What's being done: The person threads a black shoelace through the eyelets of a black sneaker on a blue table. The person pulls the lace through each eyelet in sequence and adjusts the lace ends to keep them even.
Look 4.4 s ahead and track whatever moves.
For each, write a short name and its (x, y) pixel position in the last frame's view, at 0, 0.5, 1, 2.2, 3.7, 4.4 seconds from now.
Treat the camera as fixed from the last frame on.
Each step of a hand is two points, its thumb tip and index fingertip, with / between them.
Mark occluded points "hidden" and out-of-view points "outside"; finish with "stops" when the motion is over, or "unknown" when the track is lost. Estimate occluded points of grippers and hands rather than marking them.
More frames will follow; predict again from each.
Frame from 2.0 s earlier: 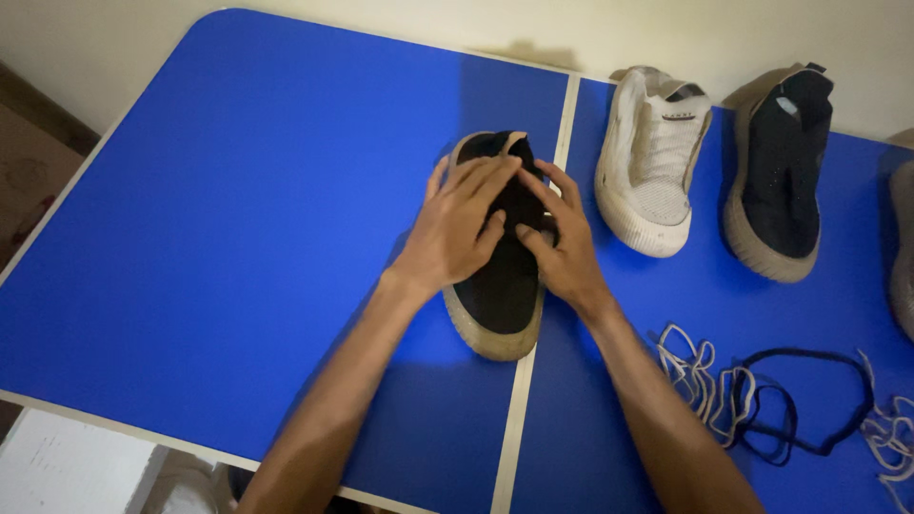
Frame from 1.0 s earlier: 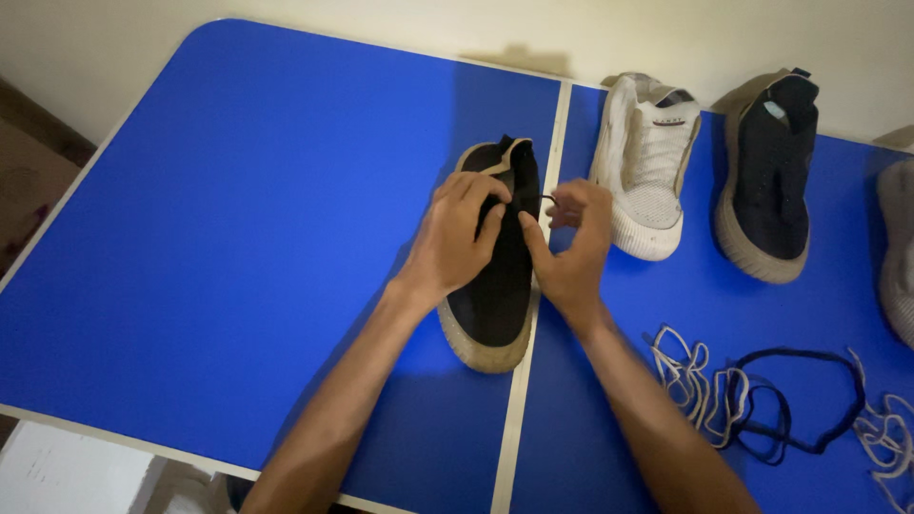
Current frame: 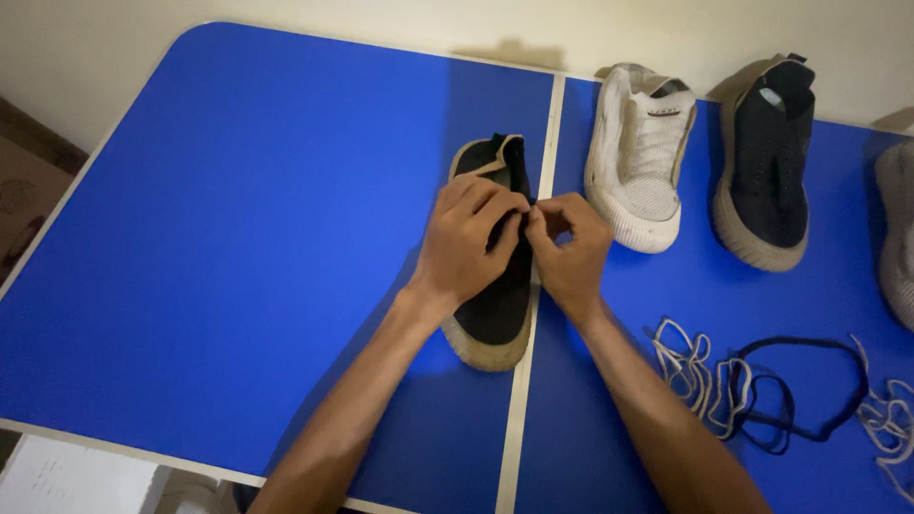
black shoelace: (526, 211) (528, 212) (525, 213) (503, 218) (485, 212) (478, 213)
left hand: (517, 218)/(521, 205) (518, 212)/(516, 203) (527, 219)/(505, 210) (464, 217)/(472, 204) (465, 209)/(457, 196) (437, 176)/(439, 176)
right hand: (533, 210)/(536, 211) (537, 207)/(533, 212) (532, 207)/(530, 214) (566, 194)/(542, 195) (521, 205)/(515, 187) (524, 204)/(516, 187)

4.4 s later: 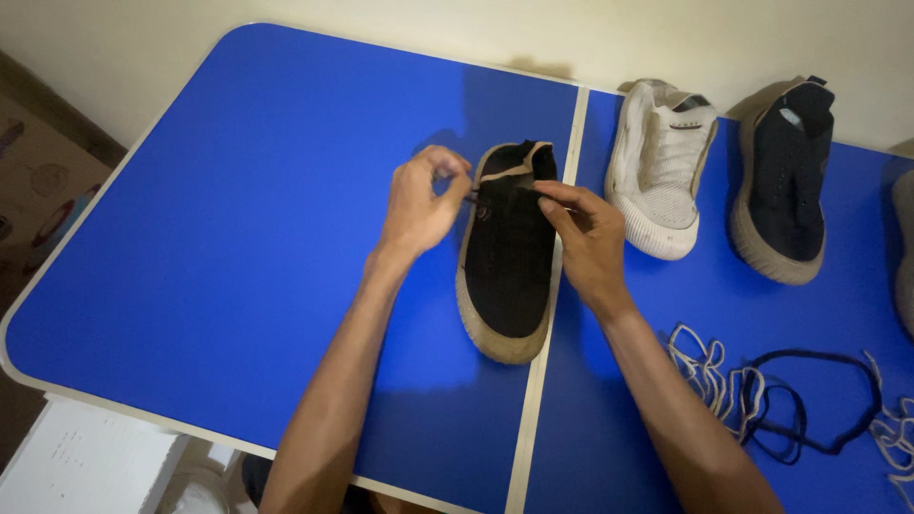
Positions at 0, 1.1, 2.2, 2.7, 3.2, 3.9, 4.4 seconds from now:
black shoelace: (500, 210) (509, 216) (502, 211) (498, 213) (503, 211) (512, 209) (529, 208)
left hand: (462, 173)/(464, 173) (505, 204)/(493, 191) (488, 197)/(487, 180) (490, 197)/(489, 181) (487, 194)/(488, 182) (480, 182)/(501, 180) (516, 207)/(519, 185)
right hand: (544, 204)/(538, 186) (517, 216)/(530, 206) (513, 207)/(518, 201) (502, 210)/(518, 212) (523, 203)/(518, 202) (558, 181)/(552, 172) (540, 206)/(538, 198)

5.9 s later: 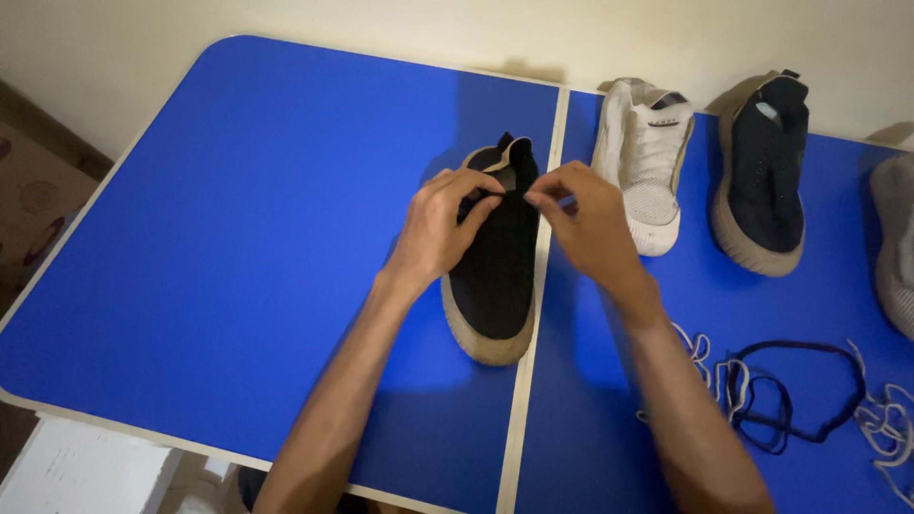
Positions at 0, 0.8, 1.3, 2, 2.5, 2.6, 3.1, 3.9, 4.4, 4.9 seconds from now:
black shoelace: (514, 208) (522, 211) (514, 213) (533, 216) stops
left hand: (495, 202)/(494, 185) (493, 200)/(492, 182) (501, 200)/(502, 181) (503, 221)/(521, 212) (510, 226)/(522, 220) (527, 234)/(521, 218) (520, 212)/(515, 209) (520, 212)/(508, 205) (517, 203)/(516, 198) (526, 221)/(520, 201)
right hand: (532, 197)/(539, 191) (568, 184)/(558, 169) (531, 198)/(519, 182) (544, 201)/(547, 185) stops

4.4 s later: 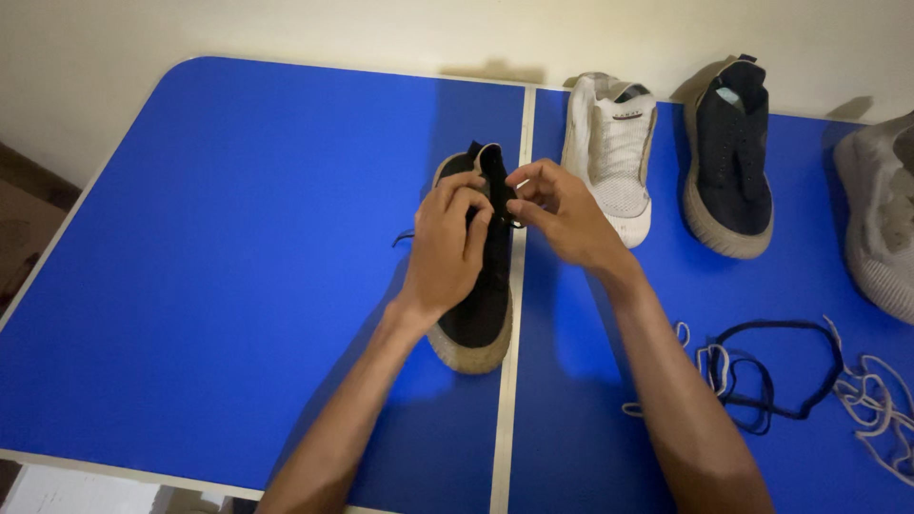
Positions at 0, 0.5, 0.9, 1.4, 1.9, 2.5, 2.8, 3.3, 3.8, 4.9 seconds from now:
black shoelace: (503, 224) (507, 227) (491, 228) (501, 219) (491, 220) (479, 221) (485, 218) (489, 226) (463, 219) (476, 213)
left hand: (486, 209)/(485, 205) (497, 227)/(488, 208) (465, 202)/(464, 195) (493, 225)/(493, 198) (473, 204)/(466, 194) (473, 194)/(469, 186) (468, 193)/(465, 178) (436, 227)/(463, 182) (451, 210)/(453, 190) (463, 242)/(455, 231)
right hand: (510, 207)/(509, 186) (509, 209)/(510, 188) (510, 210)/(509, 187) (509, 209)/(510, 187) (510, 210)/(509, 189) (478, 248)/(486, 204) (480, 221)/(490, 212) (525, 180)/(542, 133) (470, 223)/(465, 188) (491, 208)/(494, 199)

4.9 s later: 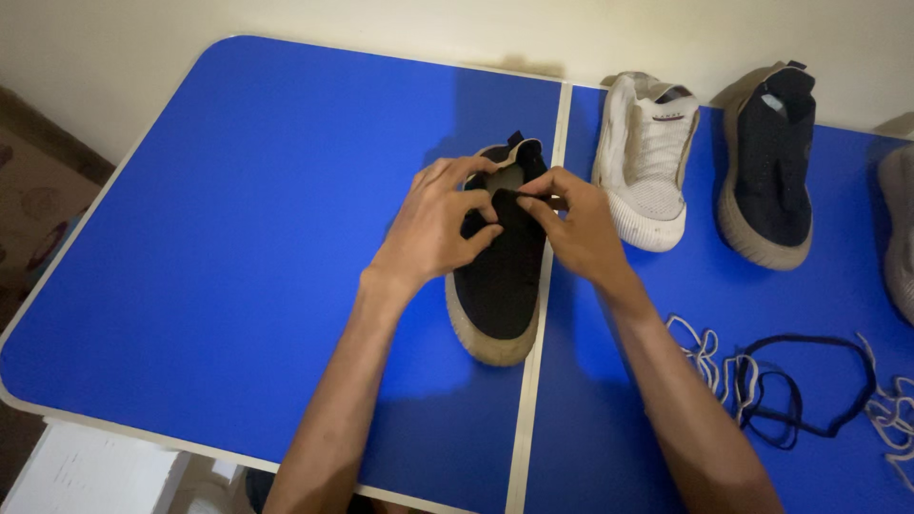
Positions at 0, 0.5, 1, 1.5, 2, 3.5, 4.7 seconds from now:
black shoelace: (508, 206) (507, 206) (497, 206) (504, 204) (483, 206) stops
left hand: (495, 233)/(487, 222) (492, 249)/(468, 236) (462, 211)/(461, 200) (492, 224)/(485, 214) (449, 178)/(445, 171) (445, 177)/(453, 151) (474, 205)/(482, 190)
right hand: (523, 201)/(527, 193) (525, 199)/(527, 193) (524, 198)/(525, 192) (523, 200)/(524, 192) (522, 200)/(522, 193) (520, 199)/(518, 180) (498, 217)/(499, 214)

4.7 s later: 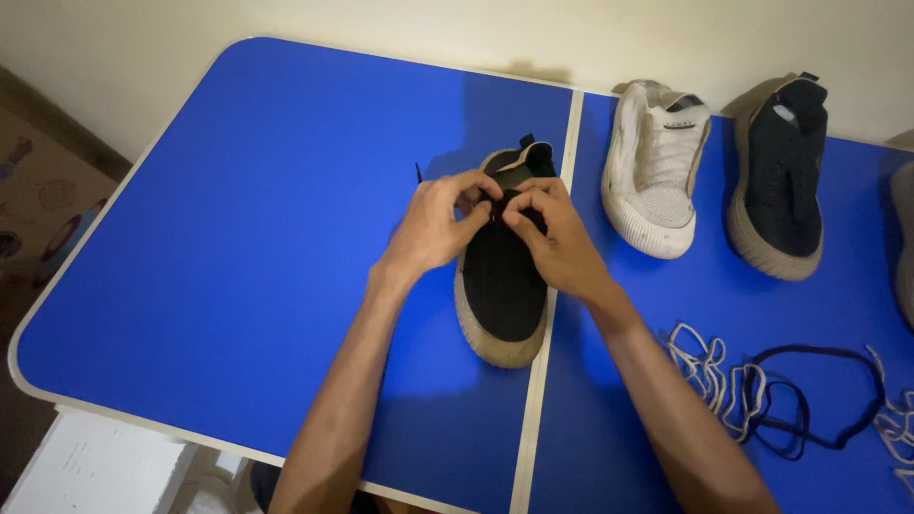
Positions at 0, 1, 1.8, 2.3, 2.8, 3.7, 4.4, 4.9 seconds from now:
black shoelace: (497, 213) (500, 211) (501, 211) (498, 212) (496, 212) (503, 212) (523, 223) (523, 223)
left hand: (488, 207)/(496, 192) (488, 204)/(494, 191) (488, 203)/(494, 191) (487, 203)/(495, 194) (488, 203)/(494, 193) (463, 187)/(495, 178) (515, 212)/(522, 194) (501, 202)/(504, 187)
right hand: (511, 220)/(511, 217) (523, 208)/(518, 213) (518, 204)/(519, 197) (517, 213)/(517, 206) (508, 213)/(508, 189) (549, 191)/(539, 176) (529, 235)/(540, 223) (547, 234)/(552, 234)

